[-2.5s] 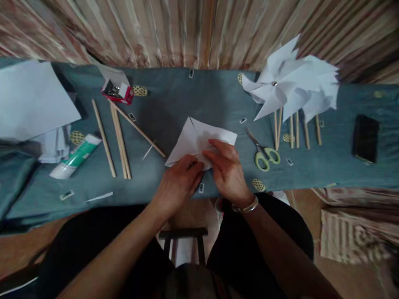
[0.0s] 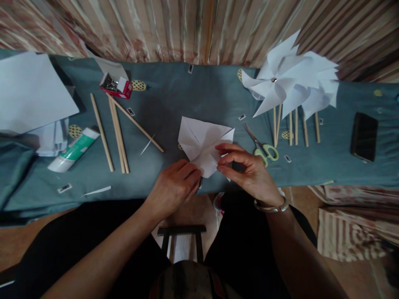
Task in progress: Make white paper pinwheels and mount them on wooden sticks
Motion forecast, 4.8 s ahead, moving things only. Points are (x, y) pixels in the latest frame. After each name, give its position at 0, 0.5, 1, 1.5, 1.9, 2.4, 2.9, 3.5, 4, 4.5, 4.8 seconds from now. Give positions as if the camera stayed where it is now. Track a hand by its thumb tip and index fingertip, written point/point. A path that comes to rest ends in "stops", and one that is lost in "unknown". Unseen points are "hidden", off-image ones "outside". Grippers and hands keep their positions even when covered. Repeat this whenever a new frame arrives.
left hand: (199, 177)/(200, 177) (201, 178)/(208, 166) (201, 179)/(208, 170) stops
right hand: (218, 167)/(218, 167) (214, 158)/(213, 161) (213, 157)/(212, 159) (212, 158)/(212, 161) (211, 158)/(211, 160) (210, 158)/(210, 160) (211, 158)/(209, 158) (209, 161)/(199, 153) (209, 161)/(197, 153) (222, 149)/(213, 133) (224, 138)/(220, 122)

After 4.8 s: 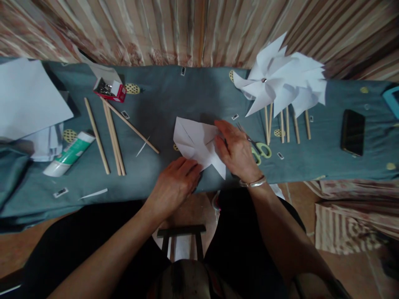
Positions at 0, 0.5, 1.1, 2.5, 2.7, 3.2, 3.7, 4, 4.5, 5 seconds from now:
wooden stick: (130, 125) (120, 119) (108, 113) (113, 123) stops
left hand: (198, 174)/(201, 170) (178, 158)/(186, 154) (143, 149)/(150, 141) (190, 176)/(191, 175) (182, 175)/(185, 173) (177, 174)/(180, 173) (196, 178)/(199, 170) (202, 173)/(199, 171) (200, 171)/(197, 174) (201, 170)/(199, 173)
right hand: (217, 138)/(213, 123) (221, 138)/(218, 127) (225, 143)/(221, 130) (232, 148)/(221, 138) (227, 157)/(214, 151) (213, 169)/(209, 165) (204, 159)/(203, 160) (203, 164)/(201, 164) (199, 168)/(199, 170) (197, 167)/(198, 168)

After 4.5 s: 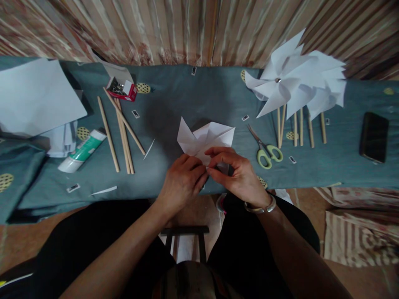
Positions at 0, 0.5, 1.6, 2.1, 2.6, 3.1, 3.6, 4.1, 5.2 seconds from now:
left hand: (209, 172)/(205, 175) (210, 170)/(208, 174) (206, 171)/(207, 167) (204, 173)/(209, 166) (203, 172)/(209, 166) (202, 171)/(208, 165) (203, 171)/(209, 166) (203, 172)/(208, 166) (197, 170)/(203, 164)
right hand: (208, 169)/(208, 170) (206, 167)/(207, 168) (212, 157)/(211, 159) (211, 155)/(209, 158) (209, 154)/(209, 157) (209, 154)/(208, 157) (209, 154)/(205, 154) (208, 159)/(197, 154) (223, 135)/(218, 122)

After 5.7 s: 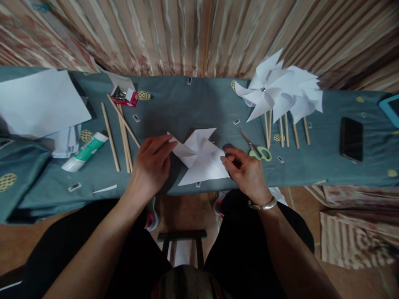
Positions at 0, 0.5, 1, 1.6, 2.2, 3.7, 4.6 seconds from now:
left hand: (168, 154)/(180, 146) (203, 182)/(204, 178) (204, 181)/(205, 178) (202, 180)/(200, 182) (195, 173)/(196, 172) (190, 159)/(195, 158) (191, 159)/(195, 159)
right hand: (223, 158)/(222, 151) (227, 163)/(224, 159) (216, 162)/(209, 158) (199, 170)/(197, 159) (200, 158)/(195, 151) (212, 155)/(204, 152) (208, 163)/(193, 157)

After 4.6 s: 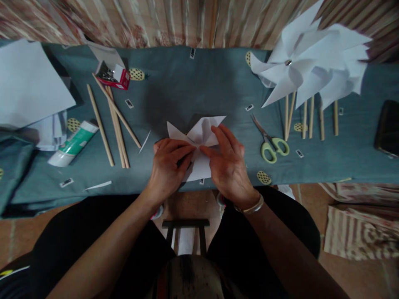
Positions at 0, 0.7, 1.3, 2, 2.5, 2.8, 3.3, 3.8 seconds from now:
left hand: (193, 153)/(198, 152) (199, 162)/(205, 157) stops
right hand: (213, 157)/(196, 150) (213, 153)/(198, 150) (239, 164)/(229, 158) (241, 170)/(228, 162) (238, 174)/(230, 163) (237, 175)/(231, 165) (239, 176)/(230, 166) (237, 176)/(229, 171)

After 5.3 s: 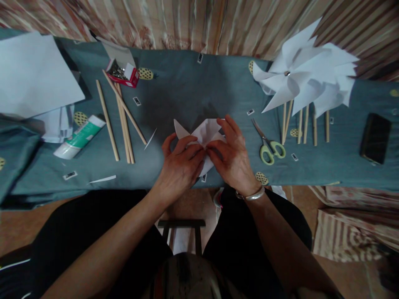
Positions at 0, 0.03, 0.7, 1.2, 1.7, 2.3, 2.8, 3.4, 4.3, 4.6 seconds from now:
left hand: (203, 159)/(209, 157) (203, 159)/(209, 157) (203, 160)/(210, 158) (204, 160)/(210, 158) (203, 160)/(210, 158) (203, 162)/(209, 160) (180, 152)/(185, 147) (188, 158)/(187, 144) (196, 147)/(201, 147) (204, 152)/(203, 150)
right hand: (211, 148)/(202, 150) (211, 148)/(202, 150) (210, 148)/(205, 148) (211, 149)/(203, 149) (211, 149)/(201, 149) (216, 155)/(201, 151) (214, 159)/(202, 151) (213, 151)/(202, 150) (214, 156)/(200, 152) (199, 176)/(204, 149)

